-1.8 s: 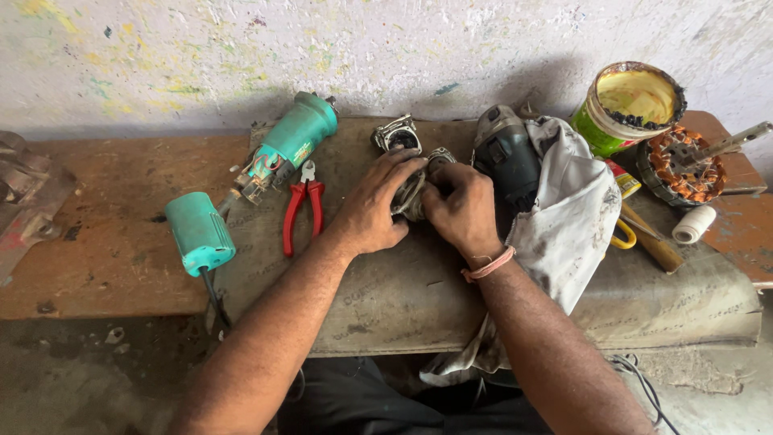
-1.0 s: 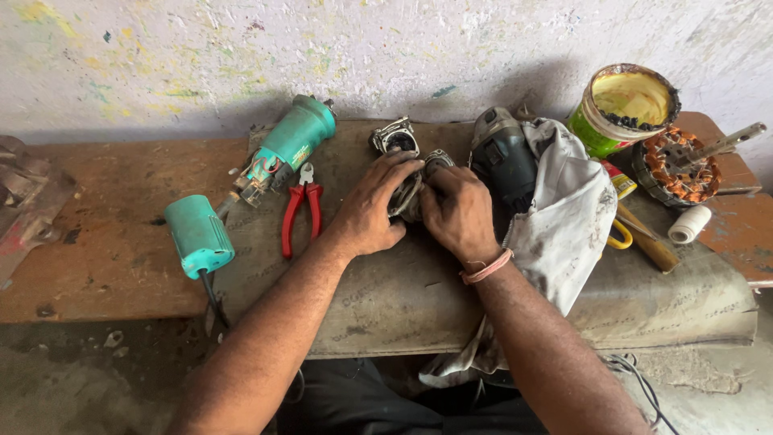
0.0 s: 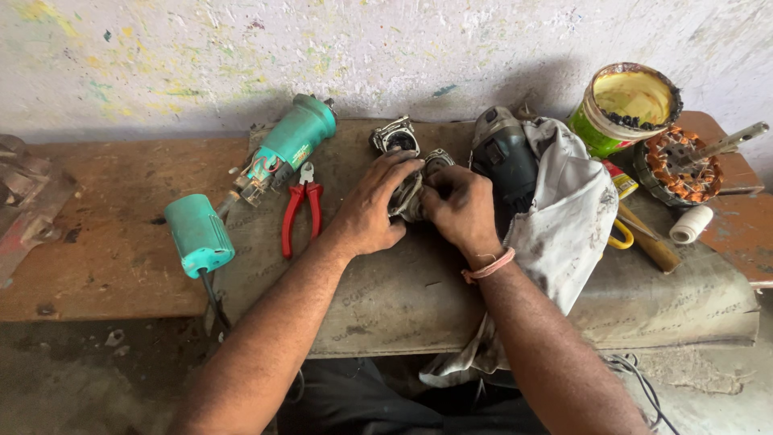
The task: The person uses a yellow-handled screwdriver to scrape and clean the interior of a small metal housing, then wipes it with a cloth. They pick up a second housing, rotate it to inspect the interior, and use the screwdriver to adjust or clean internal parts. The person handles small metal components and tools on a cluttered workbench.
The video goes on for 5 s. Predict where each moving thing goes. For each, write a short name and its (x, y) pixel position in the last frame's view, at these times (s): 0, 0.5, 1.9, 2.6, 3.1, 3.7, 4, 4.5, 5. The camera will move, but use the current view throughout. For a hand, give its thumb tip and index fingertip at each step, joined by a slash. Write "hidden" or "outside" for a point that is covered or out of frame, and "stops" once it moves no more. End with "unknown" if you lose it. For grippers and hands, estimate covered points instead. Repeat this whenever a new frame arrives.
green-handled screwdriver: hidden hidden hidden (472, 191) (515, 154) (452, 162) (452, 164) (446, 173) (447, 175)
left hand: (403, 223)/(420, 160) (402, 222)/(420, 159) (403, 223)/(418, 161) (424, 222)/(399, 157) (410, 216)/(400, 155) (405, 218)/(412, 163) stops
right hand: (427, 190)/(432, 181) (428, 192)/(431, 184) (427, 190)/(429, 184) (452, 222)/(466, 199) (541, 161)/(556, 155) (485, 166)/(471, 150) (484, 166)/(467, 154) (475, 186)/(462, 172) (451, 167)/(458, 147)

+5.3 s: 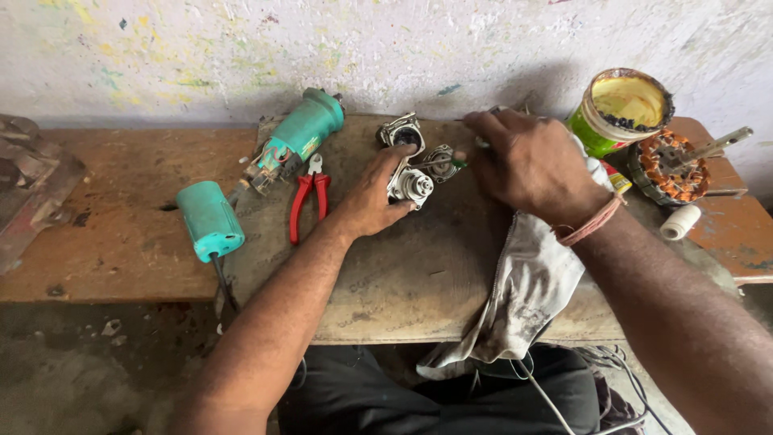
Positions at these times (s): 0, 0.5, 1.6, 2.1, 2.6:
green-handled screwdriver: (459, 161) (455, 152) (499, 181) (470, 212) (470, 212)
left hand: (410, 205)/(410, 147) (409, 206)/(406, 147) (424, 218)/(413, 144) stops
right hand: (469, 154)/(470, 128) (464, 151)/(468, 136) (518, 189)/(519, 173) (490, 232)/(484, 213) (492, 231)/(486, 215)

